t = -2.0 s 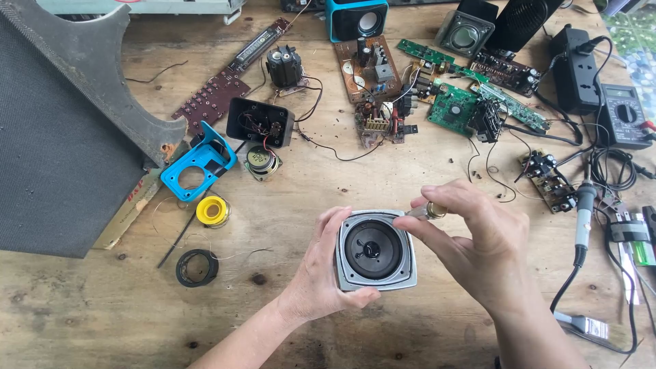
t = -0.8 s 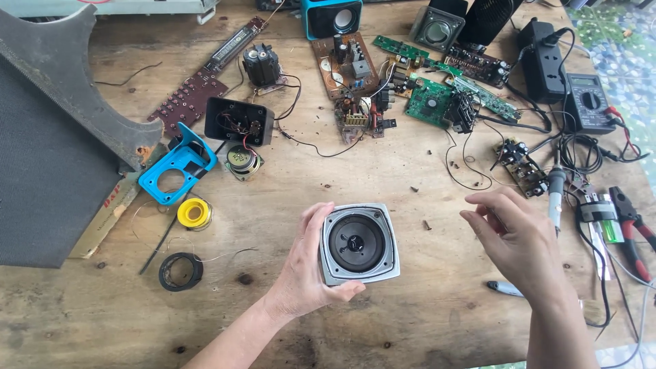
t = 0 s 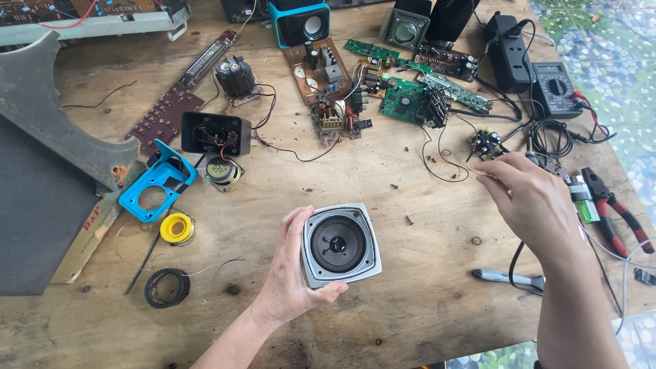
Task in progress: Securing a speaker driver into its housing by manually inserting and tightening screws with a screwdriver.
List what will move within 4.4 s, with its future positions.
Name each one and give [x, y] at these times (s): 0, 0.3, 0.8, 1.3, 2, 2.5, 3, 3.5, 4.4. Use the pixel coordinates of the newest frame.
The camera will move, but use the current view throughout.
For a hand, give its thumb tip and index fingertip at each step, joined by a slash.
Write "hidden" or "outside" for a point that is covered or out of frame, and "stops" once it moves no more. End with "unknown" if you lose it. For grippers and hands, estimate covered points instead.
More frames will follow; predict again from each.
clear-handled screwdriver with brass cap: hidden hidden hidden hidden hidden [423, 234] [393, 252] hidden hidden
small dark screw: [408, 219] [408, 219] [408, 219] [408, 219] [405, 220] [394, 239] [360, 263] [363, 261] [367, 263]
right hand: [483, 178]/[476, 167] [430, 210]/[427, 198] [473, 206]/[469, 194] [426, 232]/[417, 221] [415, 231]/[415, 227] [410, 245]/[400, 244] [371, 262]/[362, 266] [373, 262]/[359, 261] [376, 263]/[356, 251]

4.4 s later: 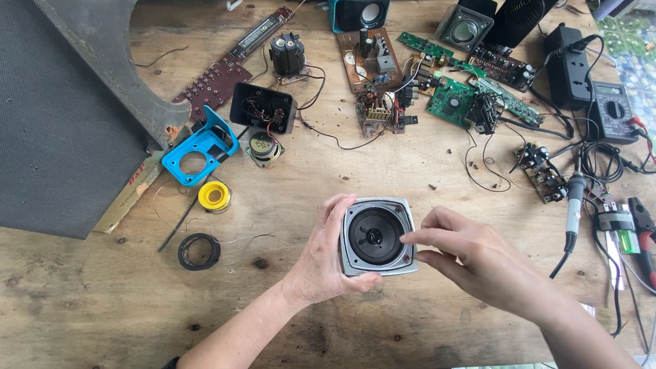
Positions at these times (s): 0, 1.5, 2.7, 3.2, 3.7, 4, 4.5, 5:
small dark screw: [433, 187] [433, 187] [433, 187] [432, 186] [435, 182] [396, 214] hidden hidden
right hand: [420, 258]/[401, 244] [403, 259]/[415, 258] [469, 189]/[459, 177] [434, 192]/[437, 188] [443, 184]/[436, 182] [408, 223]/[398, 221] [366, 267]/[361, 265] [365, 267]/[356, 267]

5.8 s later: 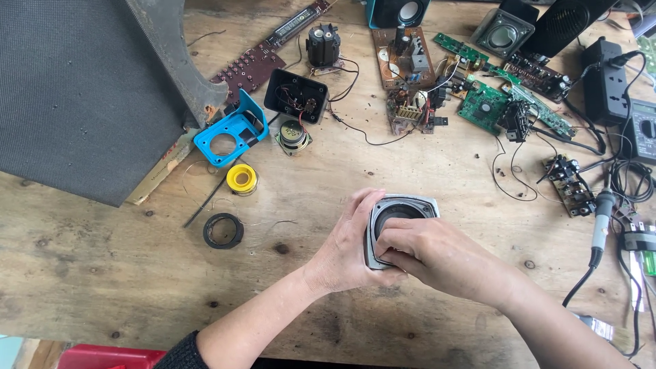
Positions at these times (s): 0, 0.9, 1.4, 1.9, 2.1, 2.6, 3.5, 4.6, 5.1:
clear-handled screwdriver with brass cap: hidden hidden hidden hidden [566, 207] [467, 242] [475, 196] [475, 194] [468, 185]
square silver speaker with black cone: [402, 230] [405, 233] [408, 233] [409, 232] [410, 233] [409, 235] [411, 236] [413, 238] [411, 229]
right hand: [380, 254]/[392, 260] [388, 263]/[392, 265] [387, 261]/[397, 266] [512, 222]/[465, 198] [577, 212]/[599, 158] [485, 257]/[501, 233] [472, 187]/[481, 176] [468, 191]/[473, 160] [458, 175]/[474, 142]

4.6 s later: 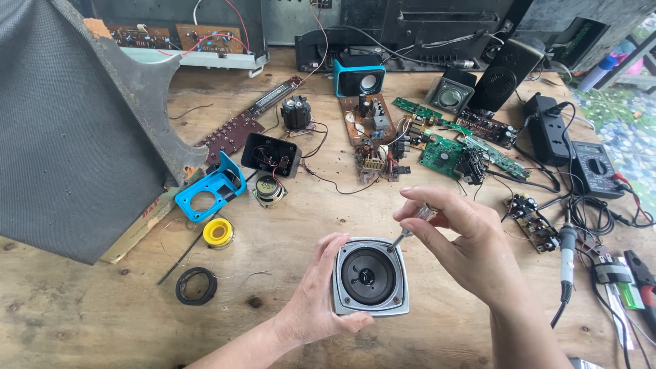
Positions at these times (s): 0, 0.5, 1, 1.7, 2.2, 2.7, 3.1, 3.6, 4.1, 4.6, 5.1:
clear-handled screwdriver with brass cap: [411, 227] [406, 219] [406, 223] [405, 231] [416, 210] [403, 218] stops
left hand: [370, 320]/[349, 237] [367, 305]/[348, 229] stops
right hand: [406, 225]/[404, 196] [398, 212]/[404, 182] [409, 212]/[403, 188] [437, 215]/[413, 230] [447, 186]/[416, 170] [393, 207]/[409, 185] [410, 208]/[408, 184] [394, 216]/[405, 180] [409, 209]/[419, 185] [403, 208]/[411, 185] [397, 212]/[409, 184]

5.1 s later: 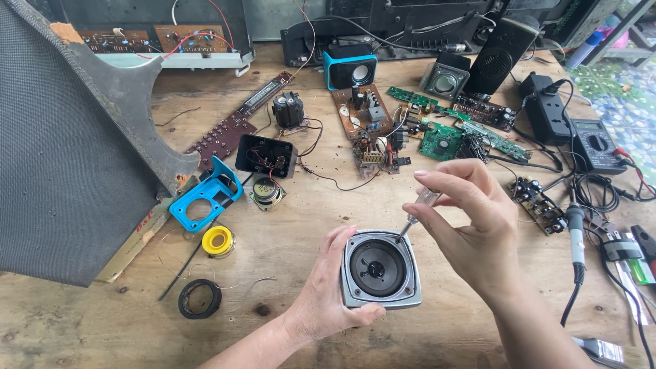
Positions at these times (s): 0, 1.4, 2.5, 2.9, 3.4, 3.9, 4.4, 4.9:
right hand: [406, 207]/[419, 178] [427, 204]/[433, 182] [411, 212]/[432, 185] [438, 206]/[428, 180] [418, 214]/[423, 191] [434, 221]/[421, 202] [410, 228]/[418, 203] [433, 208]/[416, 168]

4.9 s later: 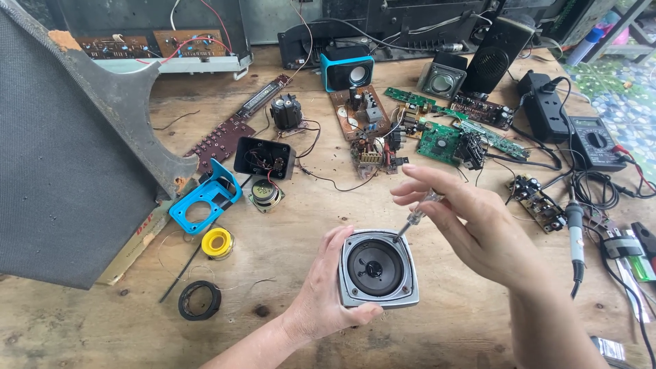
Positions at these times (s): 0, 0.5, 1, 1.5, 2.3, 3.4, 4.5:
right hand: [425, 207]/[408, 167] [428, 223]/[408, 202] [408, 224]/[413, 196] [427, 218]/[419, 194] [411, 224]/[409, 197] [417, 216]/[415, 188] [393, 225]/[401, 196]

